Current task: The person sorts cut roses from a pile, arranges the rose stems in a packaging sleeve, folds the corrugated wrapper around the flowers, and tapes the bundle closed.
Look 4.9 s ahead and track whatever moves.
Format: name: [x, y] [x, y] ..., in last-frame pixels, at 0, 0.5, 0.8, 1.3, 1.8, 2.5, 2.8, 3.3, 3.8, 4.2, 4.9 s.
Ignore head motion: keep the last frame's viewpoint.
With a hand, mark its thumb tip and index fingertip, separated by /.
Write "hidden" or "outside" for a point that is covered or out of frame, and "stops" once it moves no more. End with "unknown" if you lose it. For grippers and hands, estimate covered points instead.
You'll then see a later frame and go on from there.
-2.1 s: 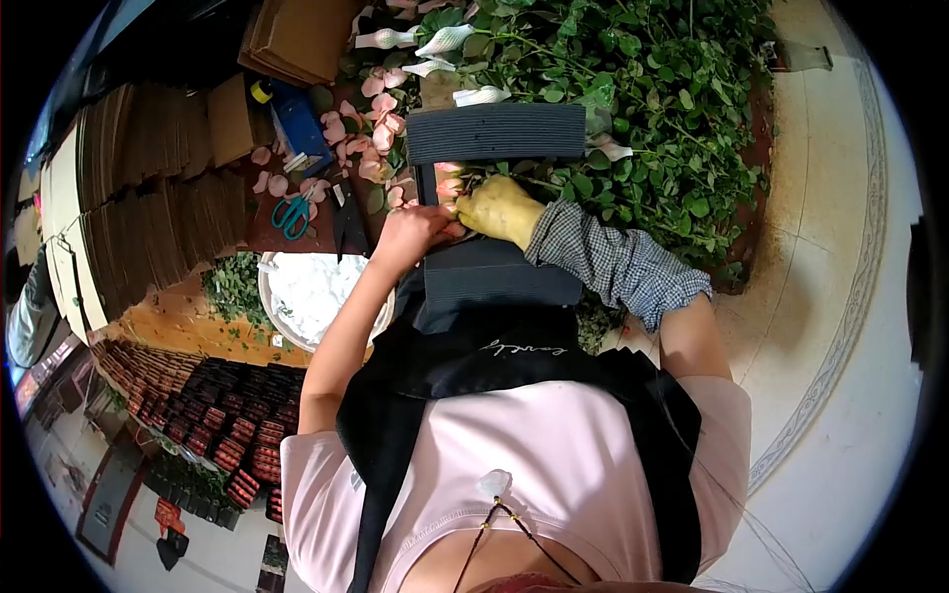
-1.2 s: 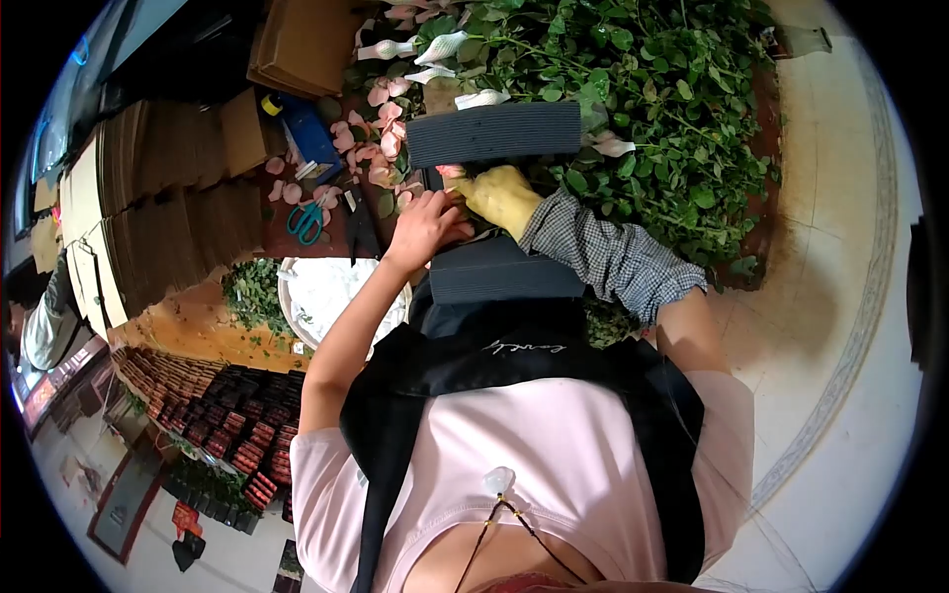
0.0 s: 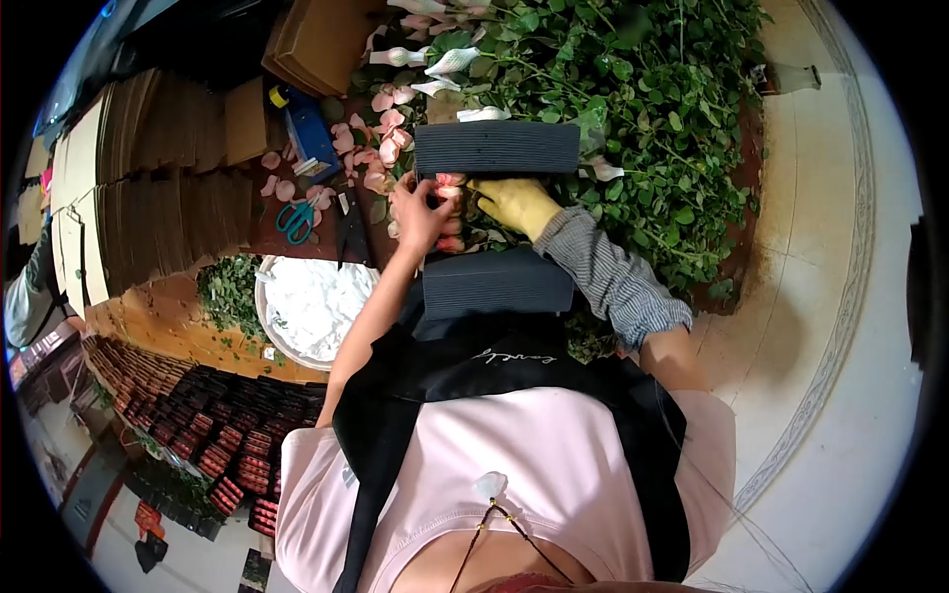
black corrugated wrapper sheet: hidden hidden hidden hidden hidden [511, 86] [502, 128] [490, 108] [503, 108] [527, 110] [527, 110]
small brown cardboard piece: [246, 122] [246, 122] [246, 122] [246, 122] [246, 122] [246, 122] [246, 122] [244, 111] [303, 217] [464, 210] [460, 215]
bunch of pink roses: [474, 222] [472, 224] [471, 222] [508, 214] [515, 210] hidden hidden hidden hidden hidden hidden
left hand: [452, 198]/[435, 187] [450, 203]/[435, 186] [432, 196]/[443, 209] [463, 210]/[456, 219] [464, 211]/[456, 214] [434, 234]/[414, 239] [436, 243]/[419, 249] [262, 127]/[231, 134] [315, 227]/[304, 193] [455, 205]/[438, 214] [428, 175]/[419, 160]
right hand: [483, 208]/[480, 190] [464, 195]/[462, 180] [466, 199]/[452, 160] [469, 181]/[464, 144] outside [543, 254]/[521, 208] [483, 239]/[461, 187] [482, 237]/[459, 186] [485, 237]/[460, 187] [491, 208]/[491, 205] [478, 221]/[472, 199]

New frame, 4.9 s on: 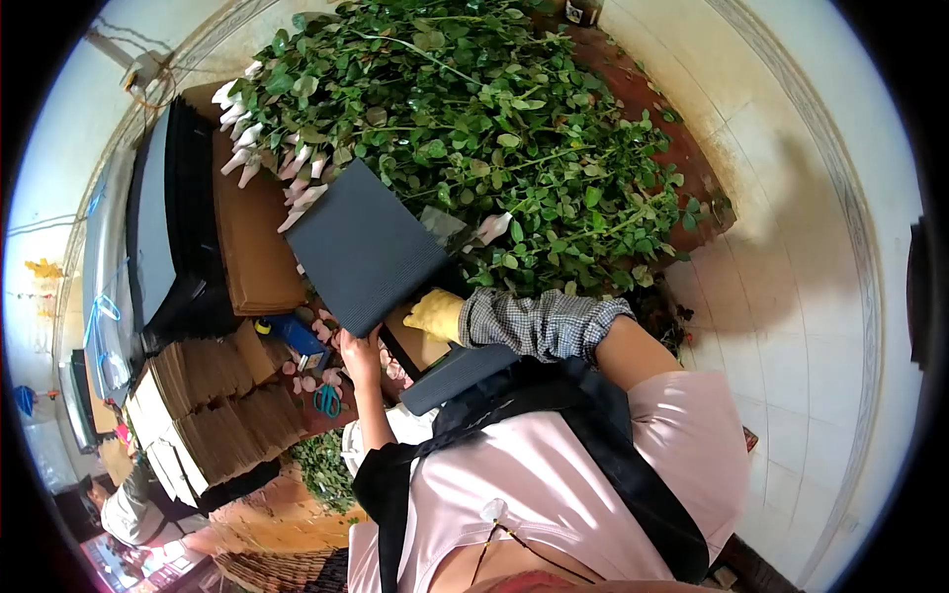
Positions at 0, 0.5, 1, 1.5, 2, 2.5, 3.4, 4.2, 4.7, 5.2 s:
leafy rose stem: hidden hidden hidden [468, 82] outside [551, 49] [577, 174] [555, 164] stops
leafy rose stem: hidden hidden hidden hidden hidden hidden hidden [423, 125] [461, 187] [520, 293]
left hand: [375, 325]/[362, 320] [436, 344]/[429, 341] [439, 346]/[428, 340] [439, 342]/[428, 337] [440, 343]/[431, 338] [440, 341]/[430, 336] [439, 341]/[428, 333] [439, 340]/[429, 339] [441, 346]/[426, 323] [409, 327]/[418, 339]
right hand: [431, 333]/[417, 321] [425, 323]/[407, 311] [465, 270]/[438, 243] [515, 103]/[501, 90] [606, 47]/[611, 34] [582, 79]/[570, 54] [608, 162]/[604, 148] [426, 135]/[417, 110] [493, 149]/[482, 141] [534, 293]/[527, 296]

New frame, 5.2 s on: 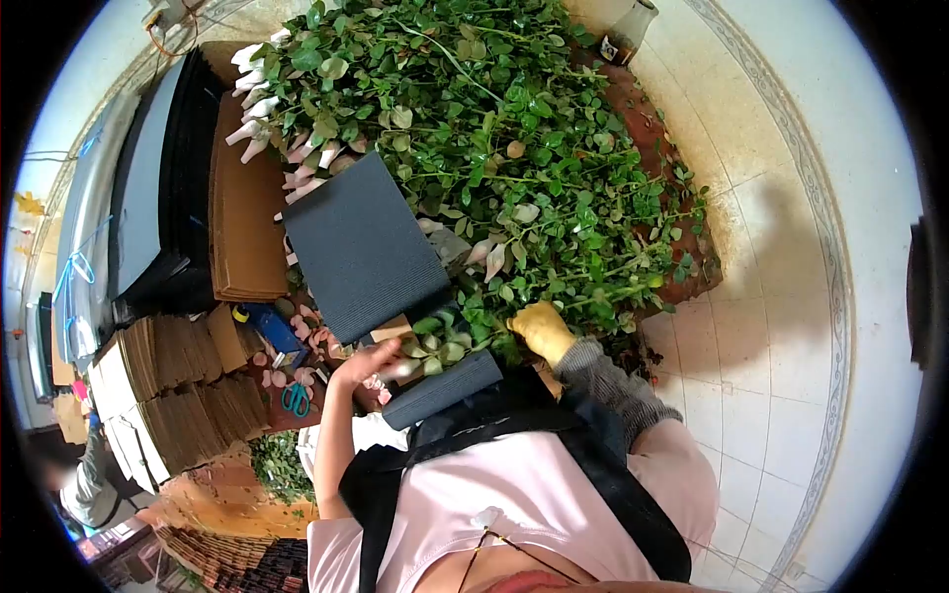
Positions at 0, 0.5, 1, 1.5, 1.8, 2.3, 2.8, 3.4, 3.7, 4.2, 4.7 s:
leafy rose stem: hidden [489, 170] [599, 178] [587, 215] stops
leafy rose stem: hidden hidden hidden [482, 144] [494, 134] [504, 294] [518, 315] [511, 313] [517, 315] [517, 315] hidden
leafy rose stem: hidden hidden hidden hidden hidden hidden hidden [480, 117] [461, 95] [494, 184] [526, 298]
left hand: [396, 341]/[401, 352] [421, 375]/[410, 361] [421, 371]/[413, 360] [419, 369]/[412, 357] [419, 371]/[411, 358] [417, 372]/[414, 362] [417, 377]/[409, 351] [418, 376]/[409, 351] [419, 377]/[408, 353] [416, 376]/[403, 348] [408, 370]/[401, 354]
right hand: [525, 326]/[517, 327] [465, 180]/[462, 167] [627, 176]/[621, 166] [477, 170]/[477, 150] [494, 143]/[481, 136] [573, 267]/[546, 255] [538, 311]/[526, 298] [465, 115]/[463, 119] [566, 101]/[560, 88] [617, 202]/[599, 184] [556, 292]/[547, 287]

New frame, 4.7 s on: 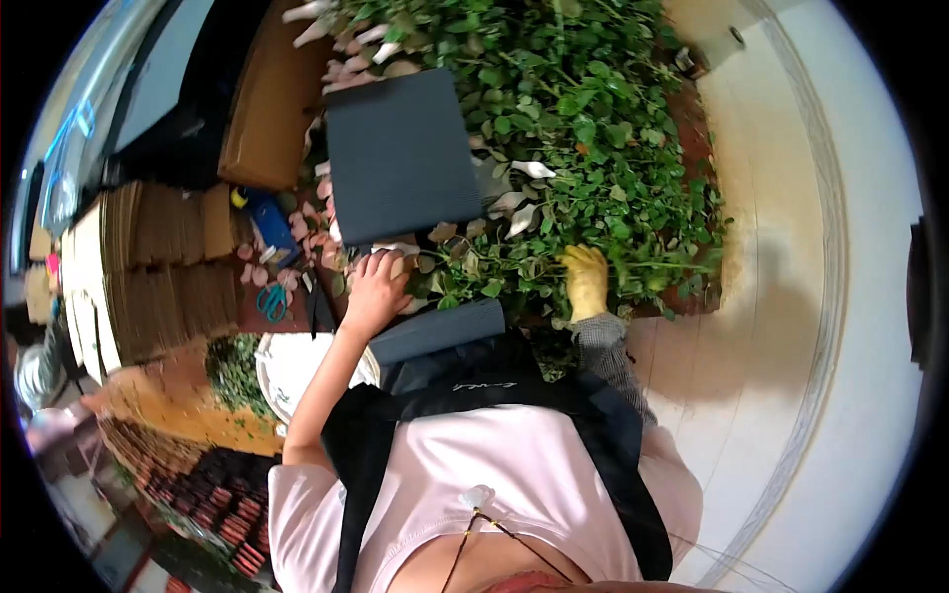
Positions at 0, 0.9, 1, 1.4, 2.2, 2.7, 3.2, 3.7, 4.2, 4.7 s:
leafy rose stem: hidden [618, 112] [634, 119] [527, 248] [515, 260] stops
leafy rose stem: hidden hidden hidden hidden [548, 50] [556, 36] outside hidden hidden hidden
right hand: [572, 262]/[565, 255] [662, 140]/[657, 131] [688, 167]/[689, 153] [574, 258]/[566, 245] [517, 66]/[526, 42] [632, 62]/[632, 52] [542, 41]/[545, 32] outside [514, 12]/outside outside

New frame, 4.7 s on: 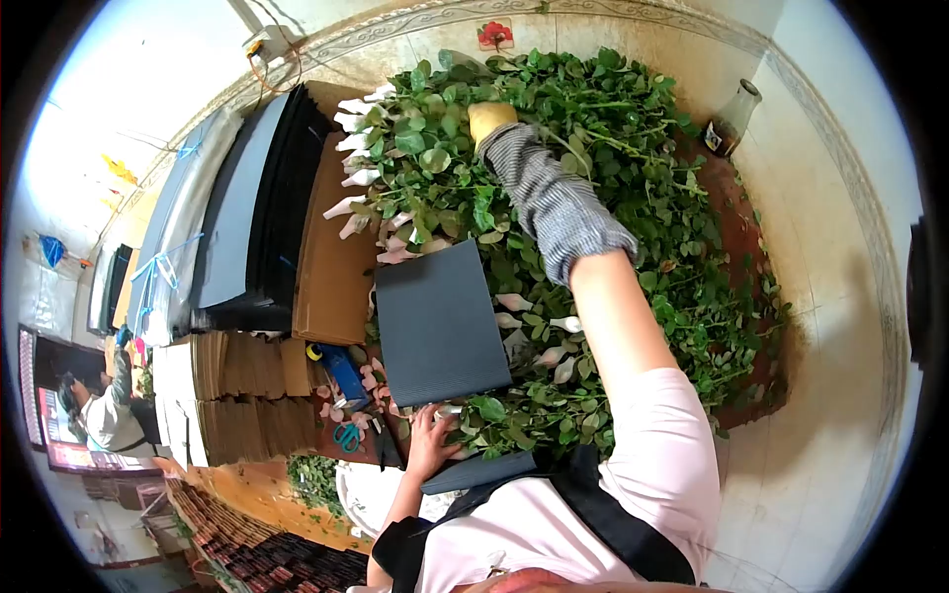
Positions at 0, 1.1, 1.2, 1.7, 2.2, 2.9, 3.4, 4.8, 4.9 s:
leafy rose stem: hidden hidden hidden hidden hidden hidden [506, 448] [488, 428] [493, 428]
leafy rose stem: [497, 119] [519, 407] [527, 405] [543, 402] [536, 408] [536, 408] [536, 408] hidden hidden
bare pale green stem: [548, 149] [548, 149] [548, 149] [548, 149] [569, 214] hidden hidden hidden hidden
white foam bud sleeves: hidden hidden hidden hidden hidden hidden [447, 429] [374, 443] [394, 434]
right hand: [477, 126]/[474, 119] [576, 409]/[561, 394] [548, 407]/[540, 393] [540, 418]/[538, 393] [586, 261]/[578, 259] [680, 459]/[688, 456] [557, 444]/[556, 397] [456, 431]/[459, 418] [462, 425]/[467, 411]

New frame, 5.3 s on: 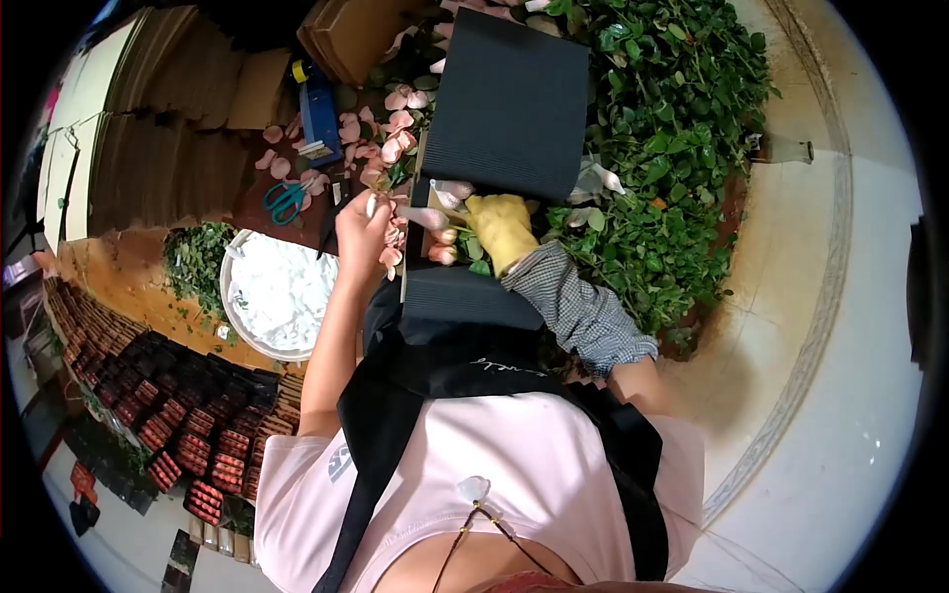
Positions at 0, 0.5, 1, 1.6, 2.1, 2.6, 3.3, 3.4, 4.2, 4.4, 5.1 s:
white foam bud sleeves: [374, 206] [435, 207] [420, 197] [384, 205] [315, 243] hidden hidden hidden hidden hidden hidden
left hand: [390, 199]/[395, 207] [437, 216]/[435, 209] [433, 199]/[415, 191] [400, 202]/[393, 204] [313, 236]/[313, 241] [254, 276]/[259, 269] [418, 221]/[421, 218] [419, 225]/[419, 220] [413, 228]/[416, 222] [438, 249]/[435, 253] [463, 261]/[451, 257]
right hand: [472, 216]/[479, 210] [482, 241]/[483, 232] [472, 211]/[486, 209] [469, 212]/[483, 207] [479, 200]/[491, 201] [477, 200]/[488, 199] [468, 228]/[468, 210] [457, 238]/[467, 235] [445, 259]/[457, 240] [447, 252]/[451, 238] [458, 223]/[471, 222]

